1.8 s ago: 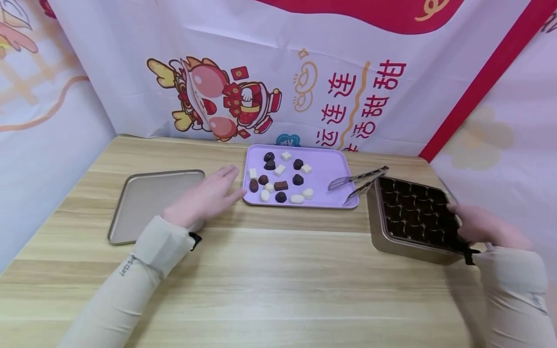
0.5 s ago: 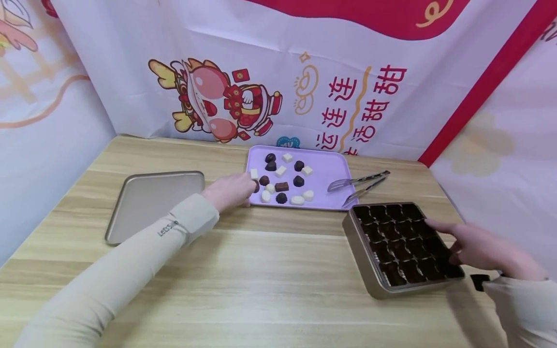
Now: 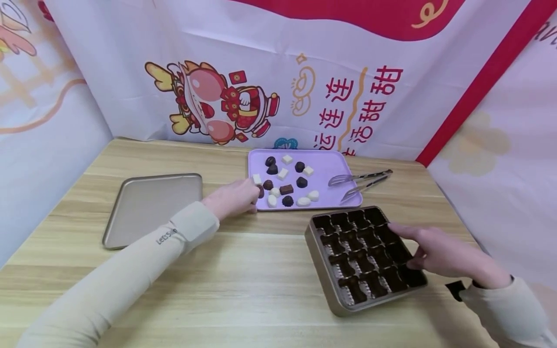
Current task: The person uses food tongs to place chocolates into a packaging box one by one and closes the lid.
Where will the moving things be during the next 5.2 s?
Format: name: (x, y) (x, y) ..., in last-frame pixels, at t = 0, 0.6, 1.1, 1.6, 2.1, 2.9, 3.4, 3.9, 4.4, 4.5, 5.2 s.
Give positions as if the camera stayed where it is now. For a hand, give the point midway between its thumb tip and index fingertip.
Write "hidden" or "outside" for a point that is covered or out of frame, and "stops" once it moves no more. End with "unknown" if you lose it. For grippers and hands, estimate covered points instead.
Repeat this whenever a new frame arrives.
square metal chocolate box with compartments: (366, 258) (333, 261) (301, 264) (284, 270) stops
metal food tongs: (359, 183) (359, 183) (359, 183) (359, 183) (357, 183) (332, 175) (305, 197) (294, 199) (295, 194) (295, 194) (279, 223)
white oval chocolate: (272, 200) (272, 200) (272, 200) (272, 200) (272, 200) (272, 200) (272, 200) (270, 200) (269, 190) (267, 192) (249, 225)
left hand: (251, 208) (277, 225) (259, 218) (246, 217) (244, 218) stops
right hand: (393, 245) (362, 249) (337, 259) (362, 188) (357, 184) (339, 186) (313, 207) (301, 209) (304, 204) (306, 206) (297, 228)

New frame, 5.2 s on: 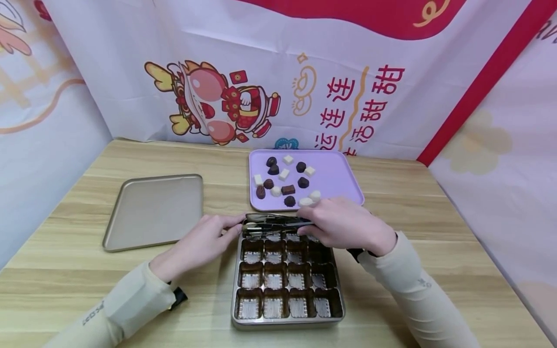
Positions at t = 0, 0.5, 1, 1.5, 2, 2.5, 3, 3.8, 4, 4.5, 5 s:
metal food tongs: (282, 224) (339, 176) (332, 196) (335, 196) (333, 192) (319, 206) (309, 221) (337, 186) (342, 184) (343, 190) (343, 192)
white oval chocolate: (305, 201) (305, 201) (305, 201) (308, 201) (307, 193) (289, 208) (278, 227) (275, 237) stops
right hand: (301, 230) (345, 192) (339, 204) (338, 204) (340, 201) (335, 214) (325, 227) (346, 198) (349, 195) (345, 197) (345, 196)

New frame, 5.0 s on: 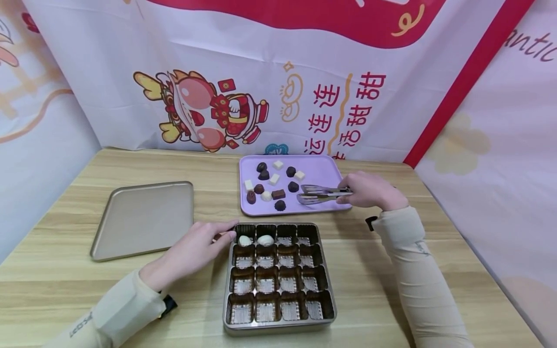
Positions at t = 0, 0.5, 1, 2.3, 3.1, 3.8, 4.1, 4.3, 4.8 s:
metal food tongs: (332, 194) (329, 192) (327, 191) (327, 199) (320, 224) (317, 205) (313, 186) (302, 191) (289, 194)
white rounded chocolate: (305, 199) (304, 197) (302, 194) (296, 199) (287, 231) (286, 241) stops
right hand: (333, 198) (331, 197) (330, 196) (336, 210) (333, 232) (328, 214) (320, 198) (308, 200) (296, 203)

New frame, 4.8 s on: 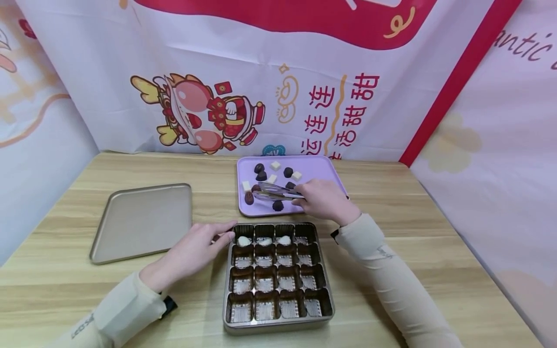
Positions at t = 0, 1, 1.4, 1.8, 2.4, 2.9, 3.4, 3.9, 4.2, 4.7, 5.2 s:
metal food tongs: (286, 194) (290, 192) (290, 191) (300, 182) (330, 199) (337, 223) (337, 227) (336, 214) (330, 199) (311, 191) (303, 199)
white rounded chocolate: (265, 196) (266, 190) (266, 188) (275, 178) (300, 197) (304, 227) (304, 233) (303, 239) stops
right hand: (293, 203) (292, 200) (292, 199) (304, 191) (342, 209) (353, 229) (353, 232) (347, 222) (340, 207) (318, 200) (309, 205)

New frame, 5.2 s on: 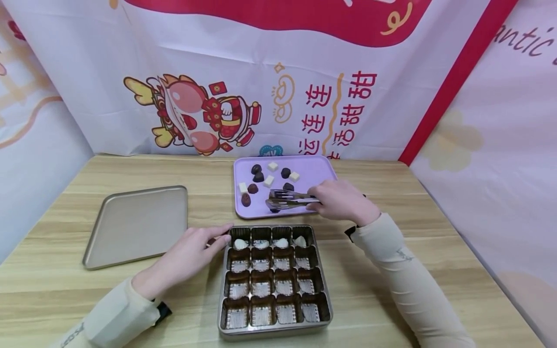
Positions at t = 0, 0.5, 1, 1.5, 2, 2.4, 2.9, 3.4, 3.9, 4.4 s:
metal food tongs: (300, 200) (300, 202) (303, 198) (302, 197) (280, 226) (269, 247) (268, 248) (267, 249) (293, 197) (301, 190)
dark round chocolate: (275, 207) (275, 206) (277, 199) (276, 197) (248, 231) (239, 255) (239, 259) (239, 265) stops
right hand: (306, 207) (306, 210) (308, 207) (311, 206) (297, 228) (291, 247) (288, 250) (286, 250) (301, 205) (306, 195)

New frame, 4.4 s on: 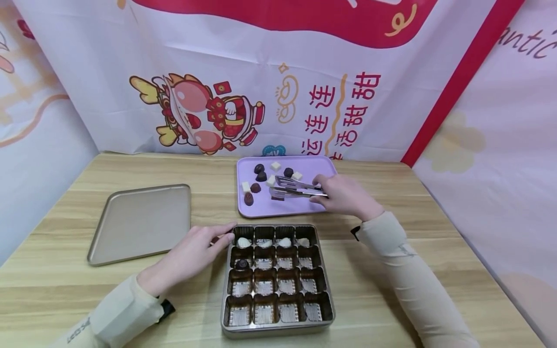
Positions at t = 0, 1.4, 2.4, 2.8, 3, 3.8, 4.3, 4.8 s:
metal food tongs: (304, 189) (307, 189) (295, 238) (293, 242) (293, 243) (293, 244) (310, 203) (317, 183)
brown rectangular chocolate: (278, 195) (280, 190) (264, 245) (264, 248) (263, 250) (264, 256) (264, 263) (264, 263)
right hand: (309, 195) (317, 199) (317, 241) (314, 244) (314, 244) (312, 244) (322, 211) (322, 193)

